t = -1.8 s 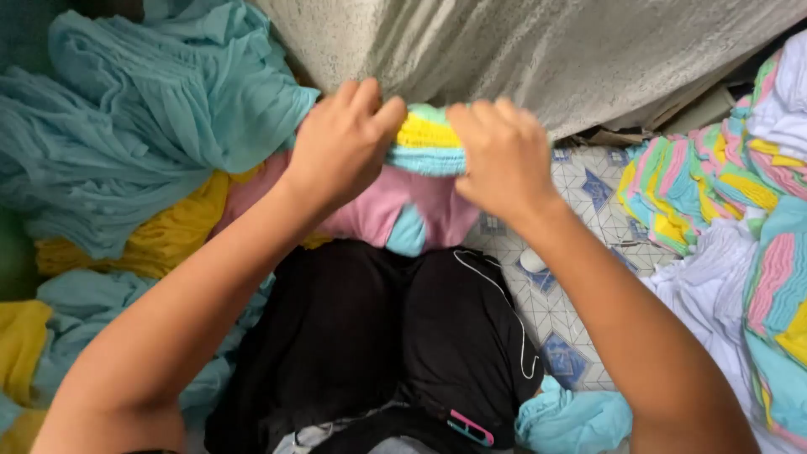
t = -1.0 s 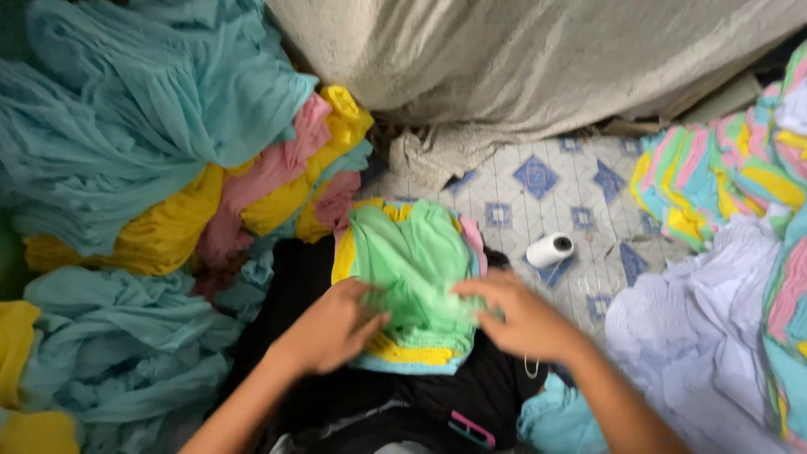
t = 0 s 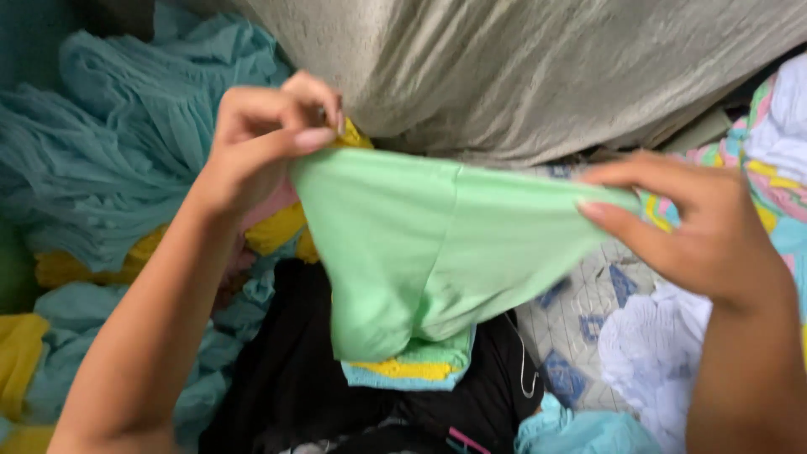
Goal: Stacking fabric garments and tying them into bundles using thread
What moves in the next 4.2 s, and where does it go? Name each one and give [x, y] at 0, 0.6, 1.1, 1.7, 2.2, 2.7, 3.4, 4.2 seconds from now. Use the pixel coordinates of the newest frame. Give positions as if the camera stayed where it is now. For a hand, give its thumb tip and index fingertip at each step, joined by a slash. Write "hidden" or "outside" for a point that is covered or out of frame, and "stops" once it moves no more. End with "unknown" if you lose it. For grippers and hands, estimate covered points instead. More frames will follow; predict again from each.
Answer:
stack of pastel shorts: [403, 353] [403, 353] [403, 353] [385, 311] [383, 309] [383, 309] [373, 313] [380, 296]
light green shorts: [429, 240] [484, 124] [399, 288] [394, 285] stops
left hand: [320, 136]/[300, 157] [395, 74]/[383, 62] [356, 348]/[365, 343] [354, 355]/[359, 325] [378, 379]/[372, 374] [389, 358]/[386, 348] [366, 348]/[393, 313] [387, 396]/[387, 341]
right hand: [598, 208]/[593, 178] [589, 124]/[602, 117] [452, 356]/[446, 340] [453, 359]/[445, 347] [442, 353]/[438, 341] [445, 352]/[443, 341] [442, 362]/[438, 350] [406, 401]/[400, 349]

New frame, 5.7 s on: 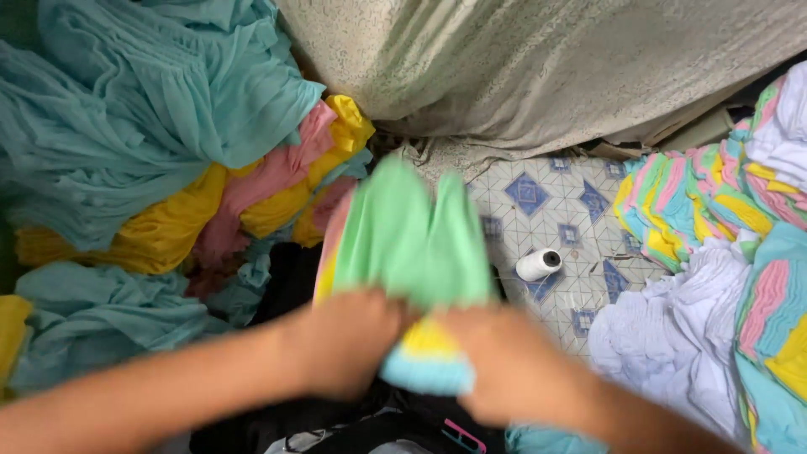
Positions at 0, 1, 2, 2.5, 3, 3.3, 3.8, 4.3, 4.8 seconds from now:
stack of pastel shorts: [406, 277] [405, 306] [398, 307] [395, 308] [397, 304] [387, 295] [389, 300] [386, 293] [385, 290]
light green shorts: [410, 240] [408, 256] [401, 257] [406, 254] [406, 252] stops
left hand: [371, 345]/[400, 318] [365, 305]/[375, 287] [343, 304]/[337, 307] [357, 285]/[346, 289] [360, 297]/[363, 284] [410, 334]/[435, 307] [397, 350]/[426, 320] [417, 331]/[441, 298] [421, 326]/[439, 295]
right hand: [467, 369]/[443, 321] [437, 316]/[434, 304] [489, 340]/[490, 351] [439, 305]/[438, 308] [434, 317]/[440, 294] [429, 333]/[445, 291] [442, 325]/[440, 310] [437, 325]/[449, 297] [431, 334]/[454, 296]

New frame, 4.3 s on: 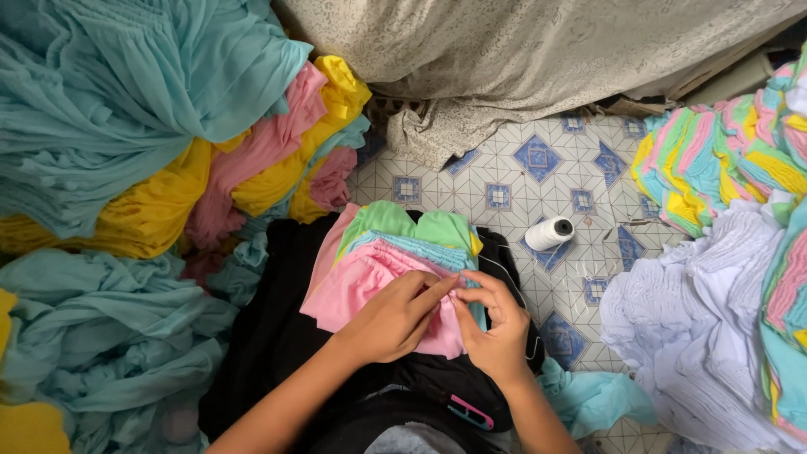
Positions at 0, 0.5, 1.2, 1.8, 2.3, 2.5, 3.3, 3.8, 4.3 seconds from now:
left hand: [433, 312]/[459, 278] [438, 307]/[457, 274] [409, 329]/[435, 295] [432, 322]/[456, 285] [434, 320]/[459, 286] [428, 320]/[454, 290] [427, 297]/[449, 265] [425, 290]/[449, 263] [430, 291]/[454, 260]
right hand: [454, 304]/[467, 275] [448, 314]/[472, 272] [457, 295]/[459, 279] [454, 310]/[469, 284] [443, 320]/[468, 281] [446, 313]/[465, 280] [445, 280]/[453, 268] [445, 289]/[462, 263] [428, 293]/[463, 255]

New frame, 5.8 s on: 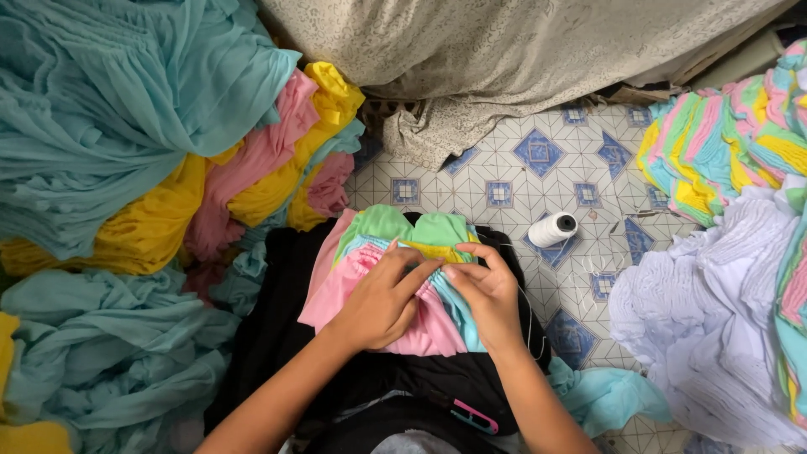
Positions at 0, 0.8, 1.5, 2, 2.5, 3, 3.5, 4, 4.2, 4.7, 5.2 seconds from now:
left hand: [409, 292]/[439, 260] [386, 327]/[418, 286] [393, 325]/[421, 282] [402, 311]/[431, 265] [397, 306]/[425, 260] [393, 307]/[429, 263] [386, 315]/[421, 273] [393, 309]/[424, 265] [396, 305]/[425, 259] [392, 304]/[423, 259] [399, 294]/[432, 255]
right hand: [448, 273]/[457, 246] [440, 277]/[452, 253] [444, 263]/[449, 253] [438, 270]/[440, 260] [433, 281]/[440, 245] [449, 276]/[436, 250] [452, 265]/[455, 259] [438, 266]/[439, 254] [431, 273]/[429, 258] [443, 276]/[439, 248] [474, 264]/[445, 237]

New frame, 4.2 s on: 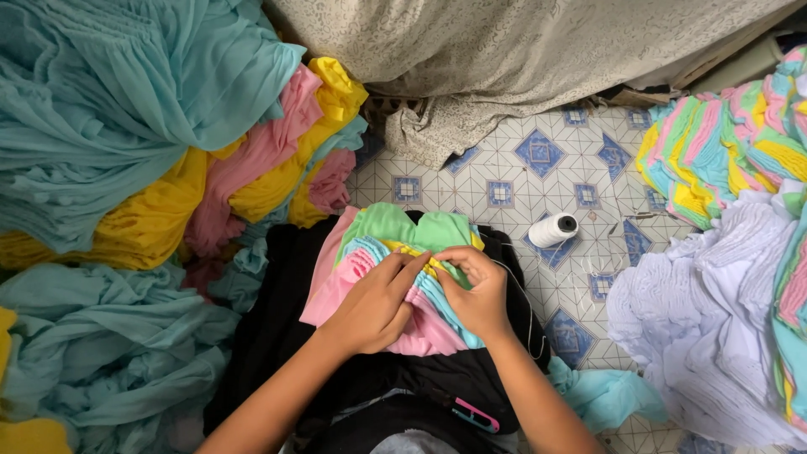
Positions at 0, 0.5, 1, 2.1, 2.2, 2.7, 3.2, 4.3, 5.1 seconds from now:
left hand: [398, 302]/[428, 256] [394, 301]/[426, 255] [402, 291]/[435, 252] [396, 315]/[435, 266] [398, 315]/[437, 264] [400, 306]/[435, 257] [399, 296]/[437, 256] [389, 323]/[425, 267] [388, 328]/[423, 273]
right hand: [433, 269]/[432, 254] [446, 272]/[441, 245] [477, 261]/[448, 234] [464, 260]/[461, 242] [455, 265]/[460, 237] [445, 272]/[446, 237] [468, 255]/[446, 240] [431, 278]/[443, 237] [441, 279]/[434, 261]

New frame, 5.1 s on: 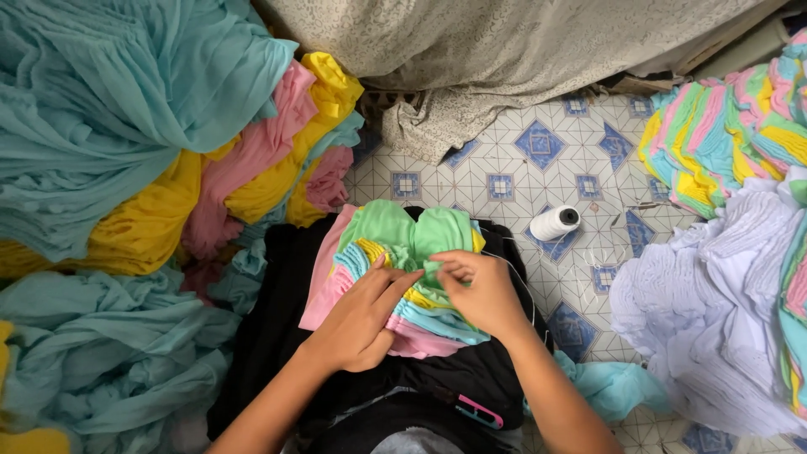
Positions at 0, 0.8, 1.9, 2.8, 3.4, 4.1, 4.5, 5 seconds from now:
long needle with white thread: hidden hidden hidden [573, 239] [563, 227] [425, 336] stops
left hand: [385, 328]/[420, 272] [382, 326]/[418, 269] [393, 305]/[434, 259] [393, 322]/[434, 274] [395, 322]/[431, 265] [415, 309]/[432, 247] [415, 309]/[430, 249] [420, 318]/[433, 261]
right hand: [439, 278]/[431, 259] [451, 265]/[443, 252] [449, 270]/[443, 233] [590, 226]/[573, 230] [573, 221]/[562, 222] [423, 370]/[418, 380] [418, 363]/[413, 374] [421, 344]/[418, 351]

